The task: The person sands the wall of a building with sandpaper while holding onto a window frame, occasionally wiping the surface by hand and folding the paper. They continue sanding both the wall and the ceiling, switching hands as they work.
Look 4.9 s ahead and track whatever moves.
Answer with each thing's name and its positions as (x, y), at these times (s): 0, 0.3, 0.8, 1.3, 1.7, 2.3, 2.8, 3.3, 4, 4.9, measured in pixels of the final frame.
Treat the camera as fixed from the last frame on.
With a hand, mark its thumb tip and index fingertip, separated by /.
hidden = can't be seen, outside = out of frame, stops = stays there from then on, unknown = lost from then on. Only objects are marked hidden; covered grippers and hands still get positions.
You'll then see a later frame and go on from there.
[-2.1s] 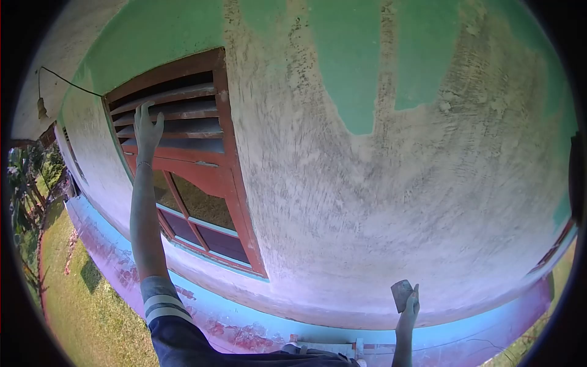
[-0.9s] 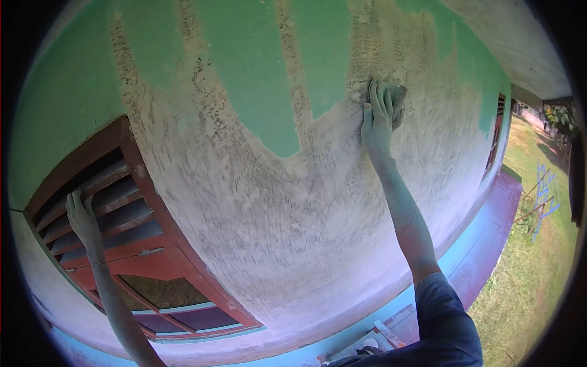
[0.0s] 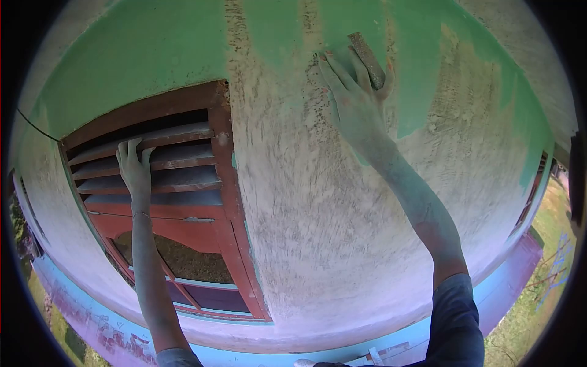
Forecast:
folded gray sandpaper: (361, 62) (352, 51) (316, 66) (308, 74) (347, 37) (344, 34) (307, 64) (324, 93) (325, 29) (322, 71)
right hand: (334, 90)/(325, 63) (327, 76)/(316, 49) (301, 102)/(283, 87) (290, 109)/(274, 93) (314, 64)/(306, 41) (306, 68)/(294, 47) (287, 98)/(272, 77) (294, 116)/(293, 87) (294, 36)/(298, 16) (293, 84)/(294, 60)

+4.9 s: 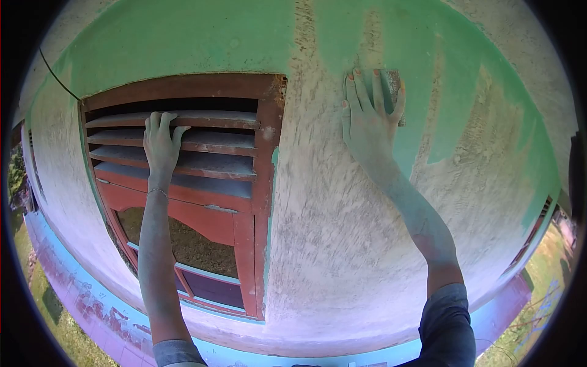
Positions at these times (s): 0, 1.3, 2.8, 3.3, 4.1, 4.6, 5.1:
folded gray sandpaper: (380, 90) (397, 37) (365, 148) (359, 164) (372, 126) (344, 133) (380, 123)
right hand: (351, 96)/(355, 74) (367, 32)/(373, 15) (333, 162)/(343, 134) (329, 179)/(337, 150) (335, 142)/(335, 113) (327, 153)/(323, 127) (349, 142)/(352, 114)

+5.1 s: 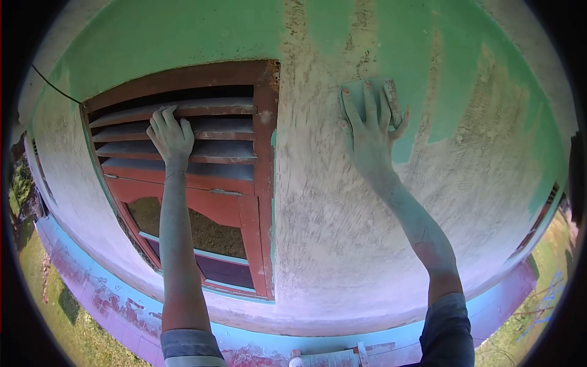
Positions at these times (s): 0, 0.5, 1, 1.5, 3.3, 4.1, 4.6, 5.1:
folded gray sandpaper: (376, 103) (398, 26) outside outside hidden (381, 40) (375, 68) (362, 89)
right hand: (346, 122)/(347, 94) (379, 50)/(365, 24) outside outside unknown

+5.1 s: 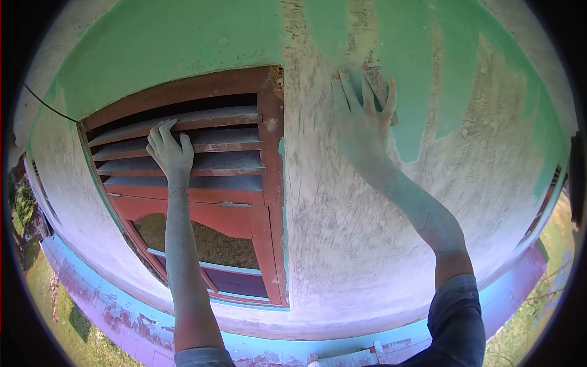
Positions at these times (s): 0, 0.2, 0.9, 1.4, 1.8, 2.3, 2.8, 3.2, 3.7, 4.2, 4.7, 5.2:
folded gray sandpaper: (369, 90) (390, 15) (387, 23) (353, 62) (343, 69) (374, 22) (346, 76) (360, 280) (395, 319) (400, 329) (392, 343) (379, 319)
left hand: (181, 135)/(173, 121) (181, 135)/(173, 120) (181, 134)/(172, 120) (181, 134)/(173, 120) (181, 134)/(172, 120) (182, 135)/(174, 121) (181, 134)/(172, 120) (181, 134)/(172, 120) (371, 253)/(376, 221) (368, 184)/(358, 153) (397, 316)/(399, 316) (382, 305)/(389, 288)
right hand: (347, 99)/(339, 69) (359, 37)/(354, 9) (369, 61)/(351, 34) (347, 78)/(325, 63) (344, 91)/(322, 81) (362, 52)/(344, 33) (348, 102)/(328, 87) (370, 288)/(355, 286) (400, 323)/(396, 322) (403, 333)/(399, 329) (396, 345)/(395, 340) (390, 302)/(388, 292)

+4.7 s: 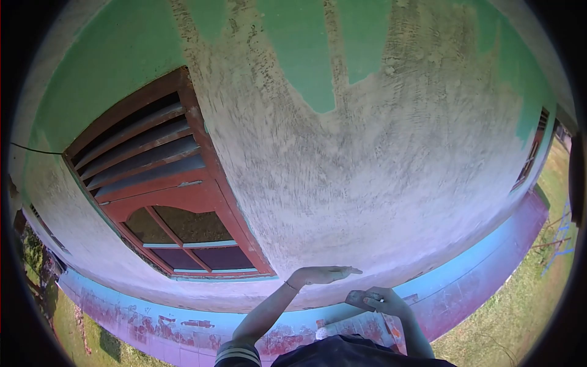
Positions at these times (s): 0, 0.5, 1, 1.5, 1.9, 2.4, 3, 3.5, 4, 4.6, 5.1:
folded gray sandpaper: (360, 299) (322, 272) (187, 79) (151, 44) (170, 66) (162, 36) (162, 17) (149, 7) (159, 24) (151, 14) (160, 37)
left hand: (349, 270)/(361, 270) (320, 257)/(334, 240) (195, 87)/(196, 60) (181, 32)/(181, 10) (212, 50)/(199, 29) (203, 16)/(189, 2) (197, 2)/outside outside outside outside (196, 8)/outside
right hand: (365, 301)/(365, 297) (330, 253)/(324, 243) (328, 10)/outside (329, 16)/outside (328, 19)/outside (337, 17)/outside (362, 88)/(370, 64) (363, 90)/(373, 68) stops

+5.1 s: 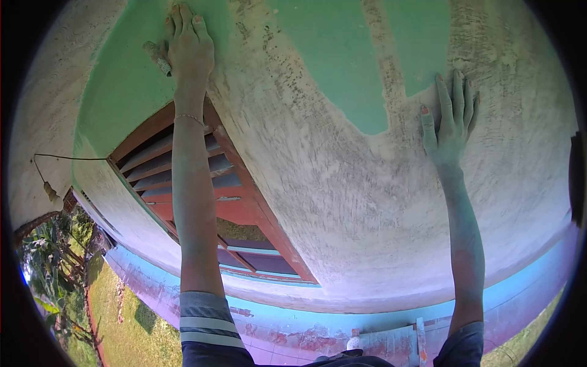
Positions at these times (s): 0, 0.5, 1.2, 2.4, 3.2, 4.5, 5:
folded gray sandpaper: (165, 57) (175, 68) (159, 38) (147, 18) (189, 90) (199, 94) (198, 100)
left hand: (196, 17)/(181, 5) (210, 29)/(193, 13) outside outside (223, 53)/(206, 34) (235, 57)/(216, 37) (232, 63)/(214, 43)

